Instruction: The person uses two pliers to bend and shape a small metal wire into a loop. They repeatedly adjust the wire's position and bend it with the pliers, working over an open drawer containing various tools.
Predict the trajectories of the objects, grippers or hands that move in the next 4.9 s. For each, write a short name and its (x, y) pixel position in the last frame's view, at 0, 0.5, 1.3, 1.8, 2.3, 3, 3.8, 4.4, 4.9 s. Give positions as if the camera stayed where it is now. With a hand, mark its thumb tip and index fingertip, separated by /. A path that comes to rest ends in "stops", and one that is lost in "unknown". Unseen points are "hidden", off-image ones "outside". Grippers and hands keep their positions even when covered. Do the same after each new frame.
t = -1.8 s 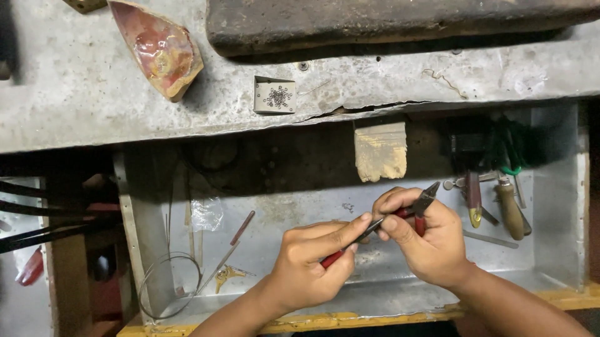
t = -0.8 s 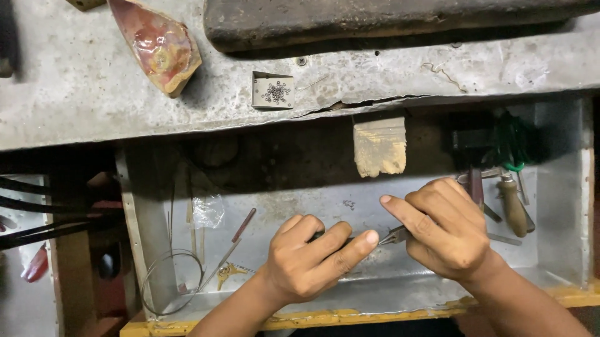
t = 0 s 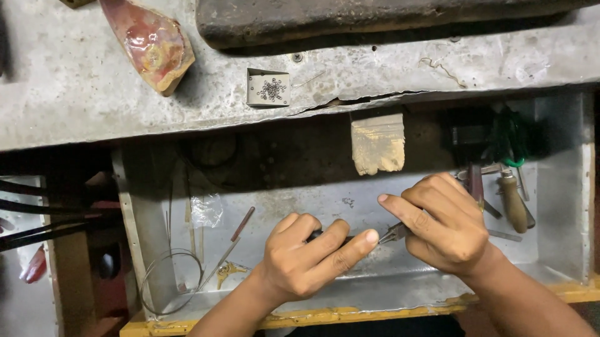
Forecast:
red-handled pliers with slim jaws: (328, 237) (375, 238) (356, 263) (349, 255) (302, 207) (282, 192) (346, 205) (366, 217) (347, 240)
red-handled pliers with broad dark head: (397, 231) (405, 222) (398, 226) (429, 231) (295, 87) (373, 192) (413, 198) (419, 197) (426, 204)
left hand: (351, 239)/(372, 234) (348, 242)/(375, 229) (366, 268)/(383, 236) (356, 259)/(380, 228) (309, 217)/(312, 170) (293, 196)/(280, 156) (324, 214)/(339, 196) (337, 224)/(358, 211) (349, 239)/(361, 213)
right hand: (421, 205)/(384, 199) (395, 194)/(382, 189) (404, 199)/(377, 194) (393, 232)/(388, 225) (301, 79)/(292, 87) (366, 197)/(360, 186) (385, 199)/(382, 201) (387, 209)/(382, 209) (386, 211)/(384, 208)

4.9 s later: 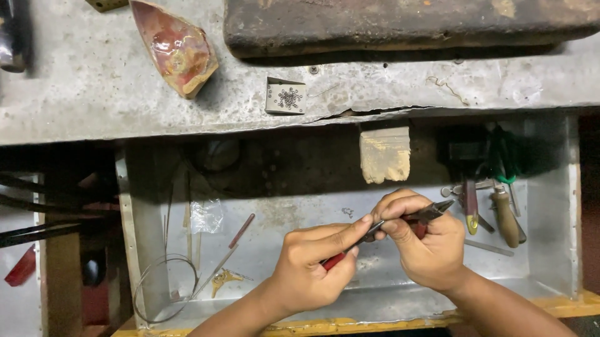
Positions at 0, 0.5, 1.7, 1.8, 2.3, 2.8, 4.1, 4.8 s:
red-handled pliers with slim jaws: (351, 247) (351, 247) hidden hidden (358, 260) (361, 267) (355, 254) (320, 217)
red-handled pliers with broad dark head: (427, 214) (425, 214) (387, 240) (388, 241) (396, 231) (401, 237) (435, 240) (300, 81)
left hand: (352, 246)/(366, 221) (353, 244)/(369, 221) (347, 246)/(367, 238) (348, 247)/(366, 240) (364, 265)/(379, 233) (369, 277)/(388, 243) (360, 256)/(379, 226) (320, 229)/(336, 184)
right hand: (388, 221)/(386, 217) (390, 218)/(385, 217) (410, 220)/(375, 208) (411, 224)/(375, 213) (388, 203)/(377, 200) (400, 205)/(381, 206) (391, 237)/(389, 228) (308, 85)/(290, 78)

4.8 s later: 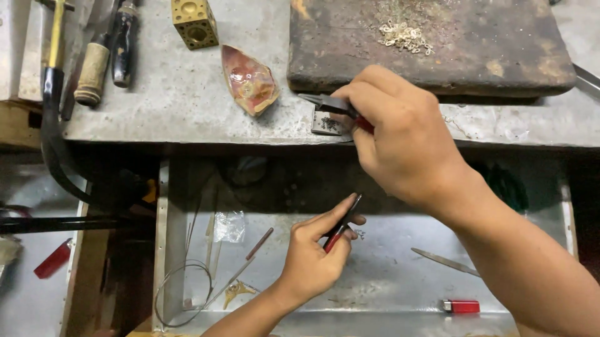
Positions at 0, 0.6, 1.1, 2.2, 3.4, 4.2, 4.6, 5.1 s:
red-handled pliers with slim jaws: (342, 225) (318, 207) (325, 210) (391, 232) (376, 256) (386, 248) (386, 255) (385, 265)
red-handled pliers with broad dark head: (343, 108) (386, 232) (361, 236) (437, 228) (444, 234) (410, 244) stops
left hand: (341, 236)/(357, 197) (328, 214)/(321, 177) (335, 215)/(329, 181) (360, 236)/(385, 227) (378, 259)/(394, 234) (363, 249)/(389, 237) (369, 251)/(392, 241) (373, 252)/(394, 240)
right hand: (349, 111)/(337, 105) (381, 237)/(377, 228) (371, 239)/(370, 230) (403, 230)/(399, 232) (408, 238)/(402, 237) (414, 222)/(399, 213) (422, 225)/(397, 216) (429, 230)/(401, 219)

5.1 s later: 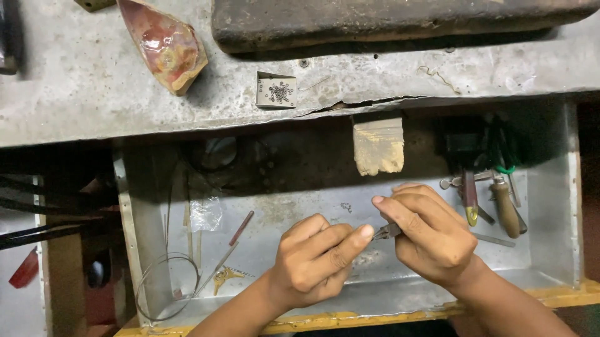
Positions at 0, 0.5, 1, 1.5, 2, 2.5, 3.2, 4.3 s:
red-handled pliers with slim jaws: (361, 255) (361, 266) (359, 269) (359, 274) (348, 251) (317, 220) (285, 198) (294, 195)
red-handled pliers with broad dark head: (391, 230) (399, 235) (399, 238) (402, 243) (421, 234) (333, 115) (366, 201) (350, 211)
left hand: (348, 240)/(368, 230) (367, 272)/(385, 242) (363, 279)/(386, 247) (363, 283)/(390, 252) (347, 248)/(372, 223) (317, 229)/(333, 185) (296, 203)/(285, 162) (305, 200)/(297, 161)
right hand: (414, 207)/(379, 201) (402, 209)/(379, 207) (386, 223)/(375, 215) (388, 223)/(379, 220) (387, 232)/(382, 223) (369, 114)/(324, 108) (362, 206)/(355, 196) (361, 215)/(364, 206)

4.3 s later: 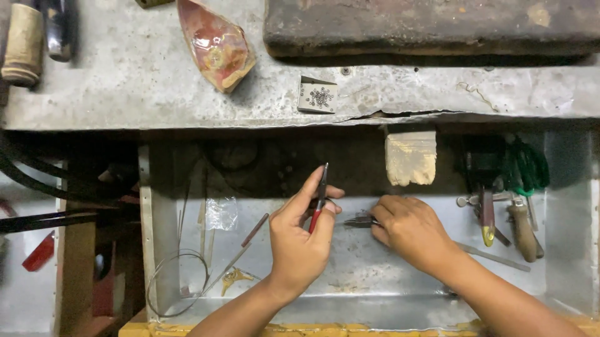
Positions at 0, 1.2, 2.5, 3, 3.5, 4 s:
red-handled pliers with slim jaws: (319, 199) (391, 230) (370, 247) (358, 240) hidden hidden
red-handled pliers with broad dark head: (365, 222) (444, 218) (445, 220) (429, 223) (410, 242) (409, 239)
left hand: (329, 206)/(324, 167) (365, 232)/(386, 223) (371, 247)/(390, 222) (354, 242)/(385, 229) (364, 246)/(393, 241) (365, 245)/(393, 236)
right hand: (375, 226)/(379, 218) (409, 222)/(404, 221) (411, 221)/(401, 222) (415, 215)/(403, 199) (434, 221)/(401, 209) (435, 214)/(400, 205)

